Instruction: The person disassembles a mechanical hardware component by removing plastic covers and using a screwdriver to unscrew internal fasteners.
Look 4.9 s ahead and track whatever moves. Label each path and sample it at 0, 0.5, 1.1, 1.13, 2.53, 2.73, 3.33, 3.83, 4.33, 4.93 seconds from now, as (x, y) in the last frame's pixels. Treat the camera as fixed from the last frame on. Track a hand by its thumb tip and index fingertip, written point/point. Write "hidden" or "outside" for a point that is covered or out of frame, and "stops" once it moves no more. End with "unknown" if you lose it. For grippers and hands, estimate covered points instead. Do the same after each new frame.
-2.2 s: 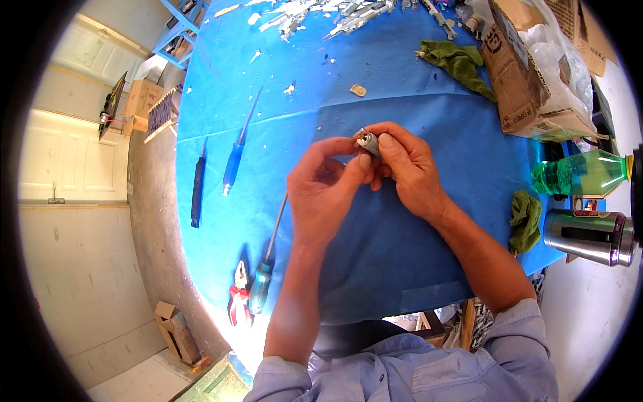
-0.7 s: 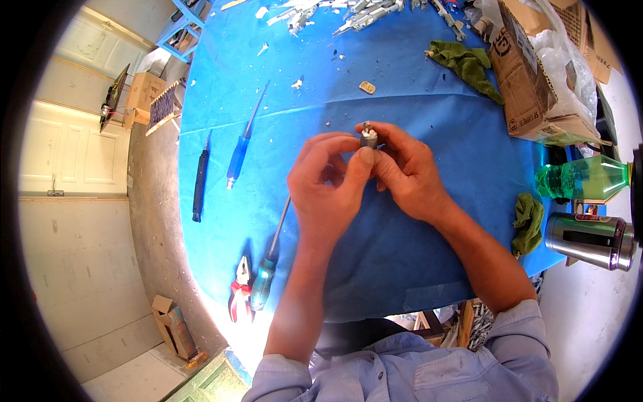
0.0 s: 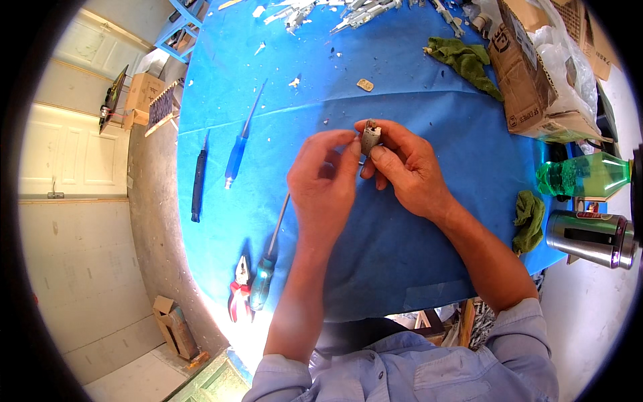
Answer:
short grey metal housing with white plastic insert: (370, 139) (370, 140) (371, 140) (371, 140) (229, 330) (247, 333) hidden hidden (241, 285) hidden
left hand: (354, 146)/(351, 136) (347, 144)/(350, 135) (355, 148)/(359, 137) (355, 147)/(359, 137) (232, 330)/(234, 326) (243, 332)/(248, 331) (294, 330)/(301, 330) (313, 336)/(318, 338) (247, 295)/(247, 287) (293, 312)/(297, 308)
right hand: (376, 150)/(358, 129) (376, 149)/(358, 129) (384, 147)/(362, 126) (383, 147)/(362, 126) (371, 140)/(369, 132) (359, 149)/(363, 142) (396, 124)/(400, 126) (463, 199)/(460, 195) (468, 247)/(465, 232) (462, 261)/(464, 248)

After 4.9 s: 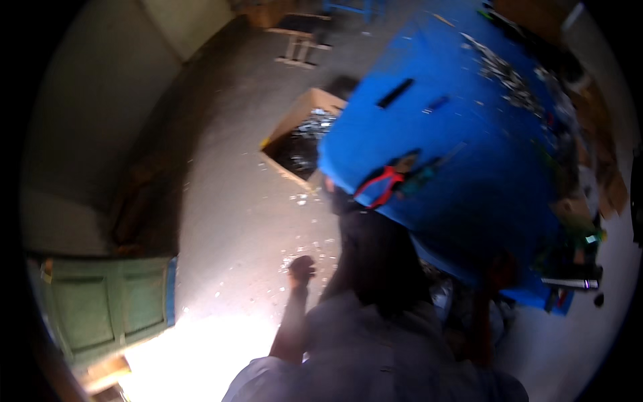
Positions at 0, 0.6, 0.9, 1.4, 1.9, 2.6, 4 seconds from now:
left hand: (307, 258)/(309, 257) (296, 233)/(297, 230) (291, 234)/(290, 231) (285, 205)/(286, 201) (290, 231)/(289, 228) (299, 227)/(298, 226) (336, 120)/(326, 113)
right hand: (501, 254)/(505, 247) (481, 275)/(485, 271) (461, 332)/(461, 333) (522, 281)/(525, 282) (525, 262)/(530, 262) (501, 340)/(502, 339) (513, 246)/(520, 239)

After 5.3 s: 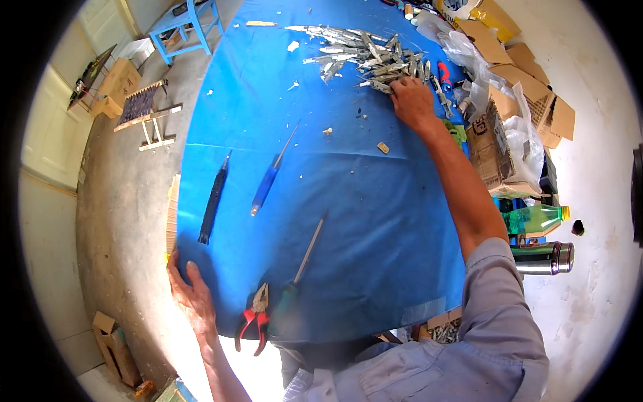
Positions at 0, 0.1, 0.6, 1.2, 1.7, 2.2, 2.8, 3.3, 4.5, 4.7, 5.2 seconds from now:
long grey metal hardware component with thin rod: (382, 87) (386, 97) (422, 205) (396, 301) (376, 312) (371, 313) (372, 315) (381, 317) (382, 292) (382, 290) (375, 294)
left hand: (189, 263)/(175, 253) (189, 261)/(175, 251) (187, 255)/(173, 243) (186, 247)/(171, 235) stops
right hand: (395, 96)/(393, 86) (398, 105)/(397, 97) (429, 220)/(414, 209) (402, 317)/(392, 301) (376, 322)/(381, 308) (375, 321)/(380, 311) (379, 323)/(381, 311) (395, 319)/(395, 312) (386, 306)/(393, 290) (385, 304)/(390, 290) (384, 305)/(388, 296)

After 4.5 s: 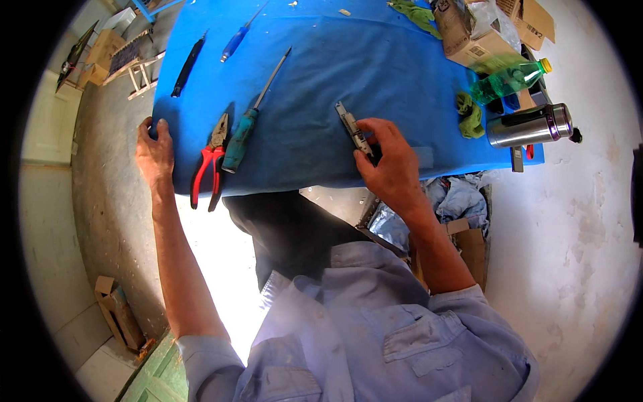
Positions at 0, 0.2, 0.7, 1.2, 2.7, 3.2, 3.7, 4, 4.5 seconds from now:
long grey metal hardware component with thin rod: (354, 131) (353, 131) (346, 136) (343, 146) (332, 147) stops
screwdriver with teal green handle: (253, 111) (253, 111) (253, 111) (253, 111) (253, 111) (253, 111) (253, 111) (254, 110) (253, 150)
left hand: (160, 121)/(149, 118) (161, 121)/(148, 119) (161, 120)/(148, 119) (161, 120)/(148, 120) (159, 123)/(148, 120) (156, 155)/(143, 148) (241, 157)/(227, 136) (246, 149)/(235, 126) (242, 183)/(236, 163)
right hand: (360, 151)/(365, 127) (359, 151)/(363, 131) (359, 152)/(361, 137) (354, 158)/(355, 144) (346, 159)/(351, 145) stops

